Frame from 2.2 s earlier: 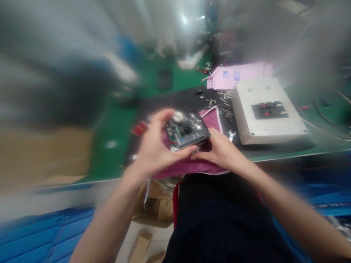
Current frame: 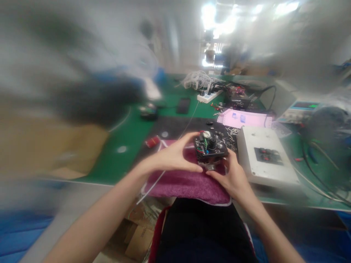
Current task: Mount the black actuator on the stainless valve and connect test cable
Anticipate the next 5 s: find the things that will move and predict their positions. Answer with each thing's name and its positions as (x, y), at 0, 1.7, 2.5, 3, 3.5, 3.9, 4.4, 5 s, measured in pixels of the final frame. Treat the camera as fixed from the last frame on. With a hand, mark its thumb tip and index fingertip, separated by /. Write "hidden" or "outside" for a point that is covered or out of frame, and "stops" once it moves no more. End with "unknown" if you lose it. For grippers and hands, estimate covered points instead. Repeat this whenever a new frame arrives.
black actuator with exposed circuit board: (211, 145) (205, 153) stops
stainless steel valve: (211, 167) (203, 175) stops
white cable: (155, 183) (176, 126) (262, 129) (241, 119) (240, 118) (238, 119) (236, 116) (234, 116)
left hand: (202, 173)/(203, 135) (170, 124)/(175, 124) (235, 132)/(253, 133) (264, 159)/(276, 150) (279, 158)/(279, 154) (278, 156)/(277, 156) (273, 151)/(273, 152) (272, 149)/(274, 151)
right hand: (209, 171)/(221, 148) (264, 170)/(270, 143) (294, 138)/(287, 142) (284, 142)/(277, 149) (280, 143)/(277, 149) (278, 145)/(273, 149) stops

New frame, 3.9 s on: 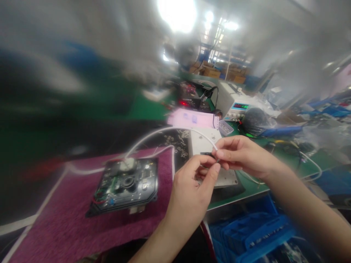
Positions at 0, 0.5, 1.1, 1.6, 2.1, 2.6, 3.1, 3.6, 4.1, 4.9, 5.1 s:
left hand: (218, 167)/(218, 167) (214, 161)/(215, 161) (213, 159)/(215, 160) (214, 159)/(219, 161) (223, 155)/(223, 158) (213, 154)/(216, 157) (215, 168)/(218, 160) (223, 171)/(221, 156) (219, 172)/(218, 155) stops
right hand: (216, 156)/(214, 159) (215, 155)/(212, 154) (215, 157)/(214, 156) (220, 157)/(222, 160) (225, 153)/(226, 155) (222, 151)/(224, 155) (223, 144)/(224, 146) (223, 148)/(222, 149) (219, 149)/(221, 150) (216, 150)/(217, 151) (216, 150)/(217, 150)

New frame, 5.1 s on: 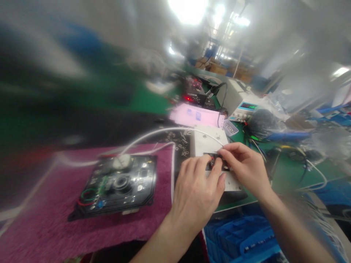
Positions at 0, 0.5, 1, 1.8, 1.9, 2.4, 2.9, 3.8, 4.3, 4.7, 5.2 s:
black actuator with exposed circuit board: (120, 184) (120, 184) (120, 184) (120, 184) (120, 184) (120, 184) (120, 184) (129, 181) (133, 180) (130, 179) (128, 179)
stainless steel valve: (130, 211) (130, 211) (130, 211) (130, 211) (130, 211) (130, 211) (130, 211) (130, 209) (138, 207) (136, 207) (133, 210)
white cable: (173, 129) (171, 128) (171, 128) (170, 128) (170, 128) (171, 128) (185, 134) stops
left hand: (220, 176)/(222, 160) (221, 177)/(220, 159) (219, 178)/(216, 160) (220, 177)/(217, 160) (221, 177)/(217, 161) (220, 176)/(217, 161) (117, 262)/outside (125, 216)/(122, 156) (122, 223)/(152, 157) (121, 218)/(149, 162) (122, 211)/(145, 159)
right hand: (221, 151)/(222, 152) (220, 151)/(221, 152) (220, 153)/(222, 151) (218, 156)/(220, 150) (218, 155)/(220, 150) (216, 156)/(219, 150) (222, 201)/(227, 185) (127, 216)/(139, 190) (125, 220)/(140, 191) (123, 223)/(143, 198) (125, 221)/(143, 196)

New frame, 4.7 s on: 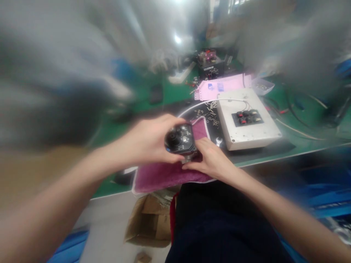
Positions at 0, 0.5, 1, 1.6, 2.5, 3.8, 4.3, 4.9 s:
black actuator with exposed circuit board: (178, 140) (178, 141) (179, 141) (180, 140) (181, 140) (166, 131) (163, 128) (166, 127)
stainless steel valve: (188, 159) (187, 161) (186, 160) (185, 162) (184, 160) (184, 153) (191, 148) (194, 146)
left hand: (180, 158)/(186, 126) (180, 156)/(184, 126) (179, 155)/(187, 126) (182, 158)/(187, 122) (181, 159)/(190, 123) (170, 149)/(179, 123) (173, 137)/(180, 123) (173, 141)/(177, 117)
right hand: (183, 167)/(191, 153) (184, 167)/(190, 153) (219, 150)/(215, 146) (247, 97)/(247, 99) (248, 96)/(247, 97) (179, 163)/(185, 148) (186, 149)/(195, 135) (188, 153)/(197, 135)

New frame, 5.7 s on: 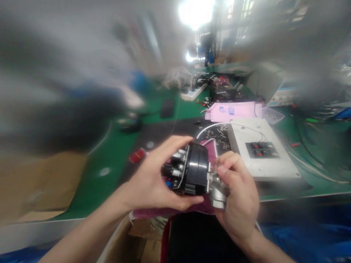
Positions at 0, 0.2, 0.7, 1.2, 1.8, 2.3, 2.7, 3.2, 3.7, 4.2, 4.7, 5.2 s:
black actuator with exposed circuit board: (189, 169) (183, 169) (184, 170) (186, 182) (192, 171) (195, 170) (192, 166) (192, 160) (190, 159) (168, 149) (176, 161) (178, 158)
stainless steel valve: (218, 189) (212, 194) (214, 190) (216, 199) (221, 192) (222, 195) (220, 191) (220, 180) (212, 175) (223, 172) (227, 178) (234, 180)
left hand: (195, 194)/(194, 140) (185, 198)/(191, 144) (188, 198)/(188, 142) (191, 214)/(194, 150) (201, 202)/(200, 144) (201, 202)/(201, 143) (200, 197)/(199, 143) (204, 182)/(196, 141) (203, 170)/(198, 146) (179, 145)/(178, 141) (182, 161)/(187, 145) (187, 165)/(184, 139)
right hand: (220, 166)/(222, 175) (217, 167)/(219, 177) (214, 164)/(218, 169) (215, 172)/(221, 183) (221, 169)/(224, 174) (223, 170)/(228, 178) (219, 167)/(223, 173) (227, 158)/(221, 166) (217, 160)/(218, 159) (228, 157)/(230, 157) (238, 165)/(228, 161) (242, 162)/(232, 166)

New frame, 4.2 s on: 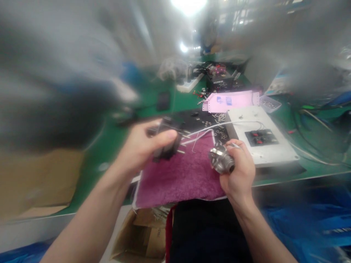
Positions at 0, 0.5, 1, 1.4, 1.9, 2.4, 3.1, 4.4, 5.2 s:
black actuator with exposed circuit board: (166, 140) (175, 151) (177, 149) (177, 150) (180, 149) (184, 161) (185, 160) (182, 157) (182, 157)
stainless steel valve: (222, 160) (226, 166) (233, 166) (235, 167) (234, 168) (233, 172) (229, 171) (232, 183) (235, 190)
small metal shaft adapter: hidden hidden hidden hidden hidden hidden hidden (204, 177) (206, 186)
left hand: (177, 136)/(177, 132) (181, 150)/(185, 135) (186, 154)/(182, 130) (190, 156)/(180, 129) (191, 167)/(182, 133) (188, 173)/(192, 143) (188, 172)/(194, 143) (198, 181)/(208, 177) (199, 193)/(209, 187)
right hand: (227, 146)/(229, 146) (237, 152)/(226, 149) (240, 150)/(231, 153) (239, 151)/(231, 157) (236, 154)/(228, 156) (241, 154)/(229, 158) (236, 156)/(226, 158) (235, 166)/(226, 166) (236, 167)/(224, 174)

